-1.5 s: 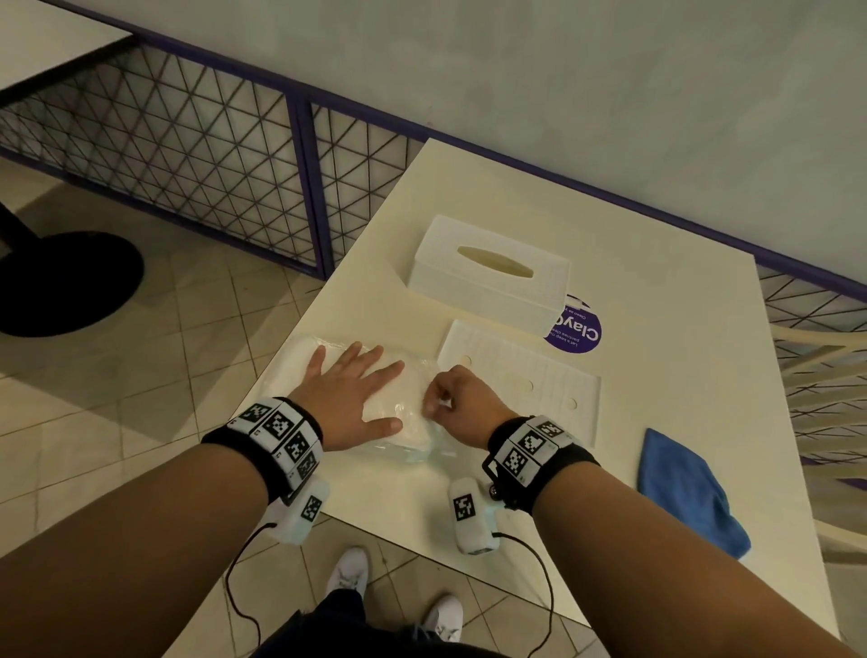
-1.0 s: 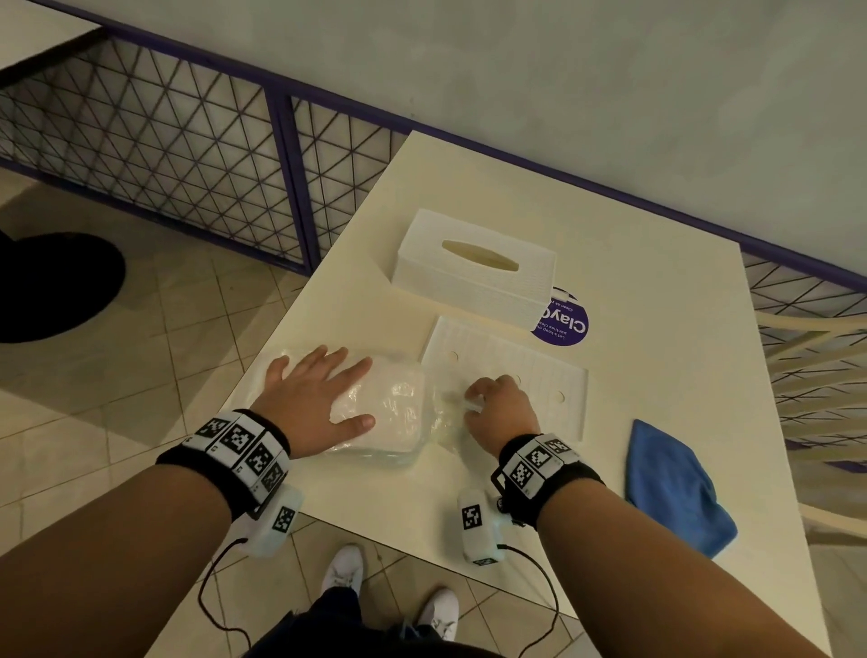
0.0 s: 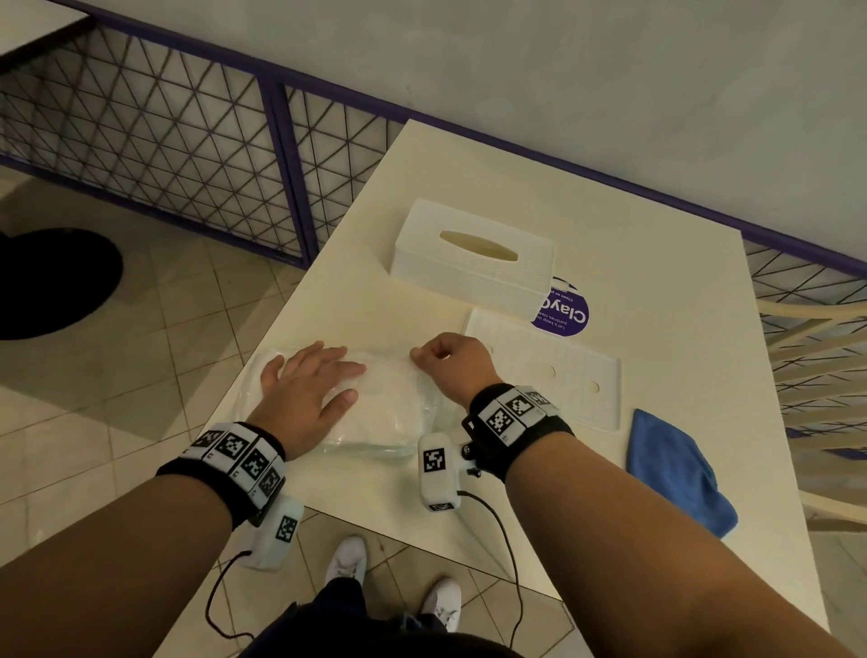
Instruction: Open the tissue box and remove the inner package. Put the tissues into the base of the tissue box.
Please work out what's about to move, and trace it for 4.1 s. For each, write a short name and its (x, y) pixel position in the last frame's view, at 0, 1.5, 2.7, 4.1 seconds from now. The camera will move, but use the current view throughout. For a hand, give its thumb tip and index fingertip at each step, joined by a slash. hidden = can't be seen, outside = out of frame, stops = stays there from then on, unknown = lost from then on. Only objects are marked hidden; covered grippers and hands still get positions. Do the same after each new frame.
stack of white tissues: hidden (393, 386) (549, 391) (575, 404)
left hand: (352, 391)/(364, 368) (344, 383)/(341, 341) (417, 396)/(400, 362) (510, 399)/(509, 370)
right hand: (413, 347)/(425, 364) (444, 358)/(458, 367) (589, 395)/(592, 376) (613, 437)/(637, 427)

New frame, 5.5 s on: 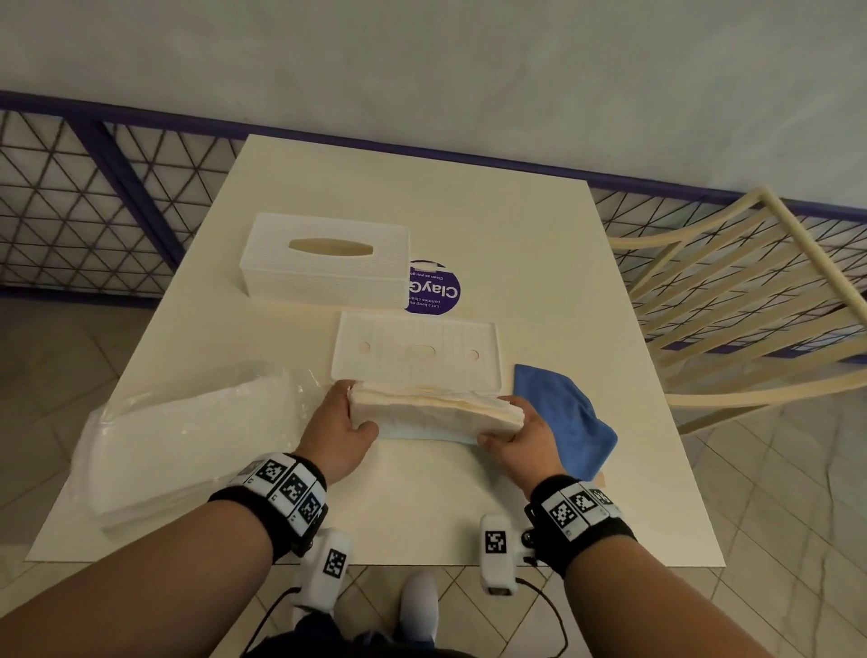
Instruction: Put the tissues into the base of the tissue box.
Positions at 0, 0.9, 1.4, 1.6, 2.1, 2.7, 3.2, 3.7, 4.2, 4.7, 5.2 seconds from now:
clear plastic tissue wrapper: (194, 442) (194, 442) (194, 442) (218, 423) (160, 438) (137, 436) (146, 440) (151, 440) (141, 446) (146, 446) (158, 448)
stack of white tissues: (433, 412) (426, 346) (411, 349) stops
stack of white tissues: hidden hidden hidden hidden hidden (214, 424) (242, 404) (250, 407) (255, 407) (265, 395) (350, 385)
left hand: (372, 421)/(366, 384) (377, 353)/(384, 326) (350, 355)/(364, 339) (221, 411)/(240, 367) (204, 455)/(188, 395) (187, 445)/(171, 398) (187, 455)/(177, 409) (190, 457)/(185, 414) (187, 458)/(178, 412) (186, 446)/(172, 410) (225, 440)/(216, 411)
right hand: (482, 436)/(489, 409) (464, 354)/(463, 334) (419, 360)/(410, 350) (344, 377)/(331, 374) (248, 408)/(273, 374) (246, 395)/(275, 387) (291, 342)/(311, 332) (265, 381)/(300, 385) (258, 384)/(314, 382) (297, 377)/(320, 378) (391, 374)/(395, 363)

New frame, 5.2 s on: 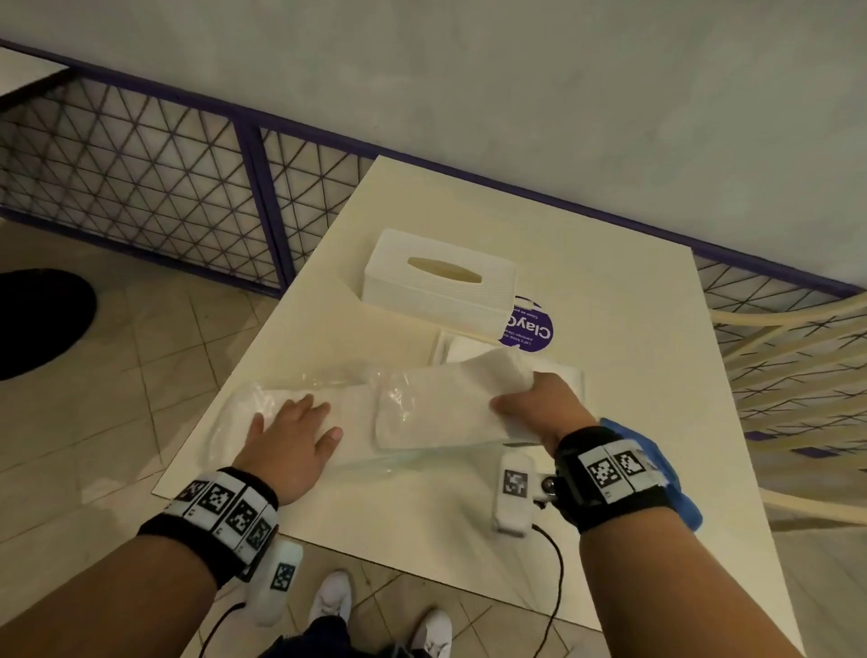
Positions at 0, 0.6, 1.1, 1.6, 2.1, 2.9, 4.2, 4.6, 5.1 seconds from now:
clear plastic tissue wrapper: (318, 423) (419, 415) (419, 415) (419, 415) (419, 415) (419, 415) (273, 401) (270, 407) (281, 416)
stack of white tissues: (454, 403) (532, 418) (516, 435) (515, 438) (523, 359) (512, 373) stops
left hand: (334, 427)/(325, 398) (478, 419)/(478, 381) (460, 451)/(471, 412) (460, 434)/(464, 410) (470, 349)/(451, 313) (353, 368)/(356, 353) (314, 439)/(313, 400) stops
right hand: (496, 401)/(499, 391) (570, 439)/(578, 421) (561, 489)/(571, 452) (559, 472)/(569, 449) (579, 370)/(600, 354) (486, 394)/(476, 387) (339, 425)/(357, 395) (337, 421)/(358, 391) (384, 416)/(378, 407)

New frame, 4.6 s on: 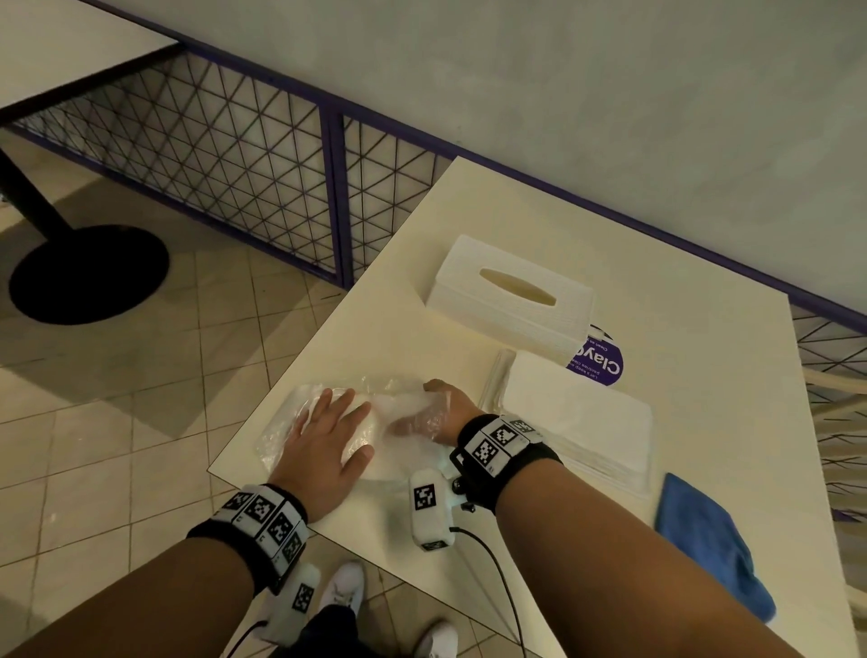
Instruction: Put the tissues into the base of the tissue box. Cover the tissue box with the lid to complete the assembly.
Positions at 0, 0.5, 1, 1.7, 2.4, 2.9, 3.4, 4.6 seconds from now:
clear plastic tissue wrapper: (352, 429) (361, 440) (395, 446) (525, 487) stops
stack of white tissues: (363, 430) (387, 433) (561, 451) (609, 505) (579, 502) (577, 504) (605, 395) (595, 397)
left hand: (368, 447)/(367, 404) (365, 445)/(363, 402) (381, 400)/(363, 384) (561, 506)/(534, 430) (502, 493)/(528, 466) (517, 491)/(528, 465) (561, 375)/(539, 318) (376, 369)/(377, 350)
right hand: (392, 431)/(413, 401) (440, 434)/(434, 424) (624, 459)/(618, 450) (679, 528)/(675, 512) (622, 540)/(629, 514) (623, 536)/(630, 521) (667, 415)/(686, 398) (494, 454)/(491, 449)

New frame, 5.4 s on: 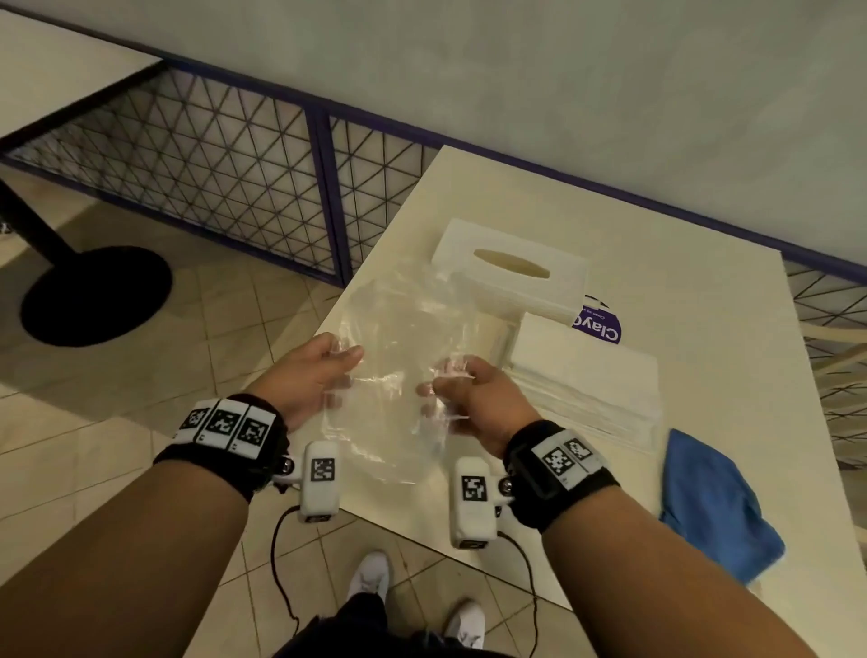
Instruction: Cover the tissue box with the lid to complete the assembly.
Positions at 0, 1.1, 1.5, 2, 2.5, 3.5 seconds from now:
clear plastic tissue wrapper: (400, 373) (601, 441) (616, 410) (639, 403) hidden hidden
left hand: (362, 351)/(364, 355) (527, 392)/(533, 394) (537, 397)/(549, 385) (547, 401)/(561, 360) unknown
right hand: (429, 389)/(434, 371) (645, 397)/(611, 408) (618, 431)/(621, 416) (625, 460)/(636, 413) unknown

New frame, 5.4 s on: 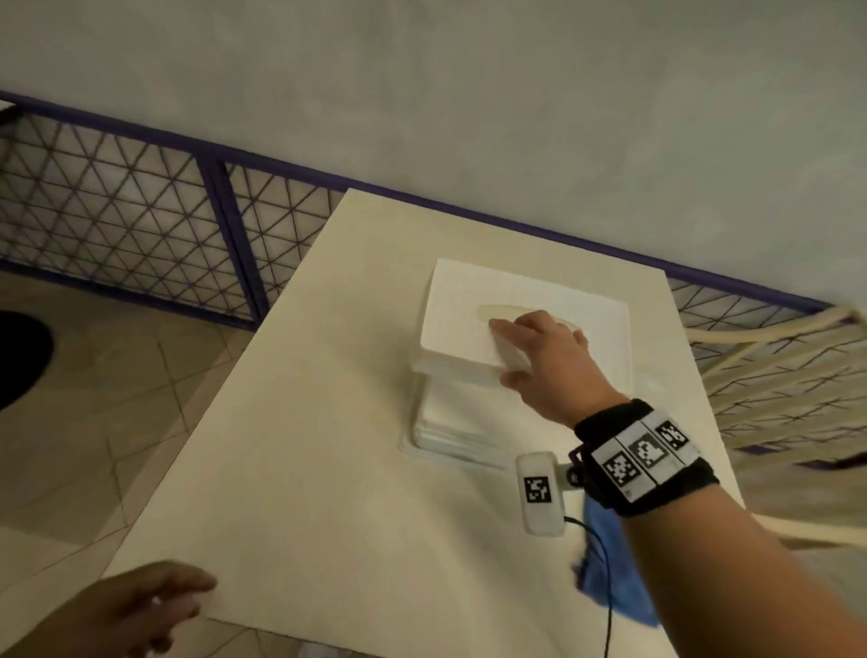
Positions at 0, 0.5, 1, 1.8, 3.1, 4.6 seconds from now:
white tissue box lid: hidden (503, 403) (494, 416) (503, 418) (477, 425) (476, 423)

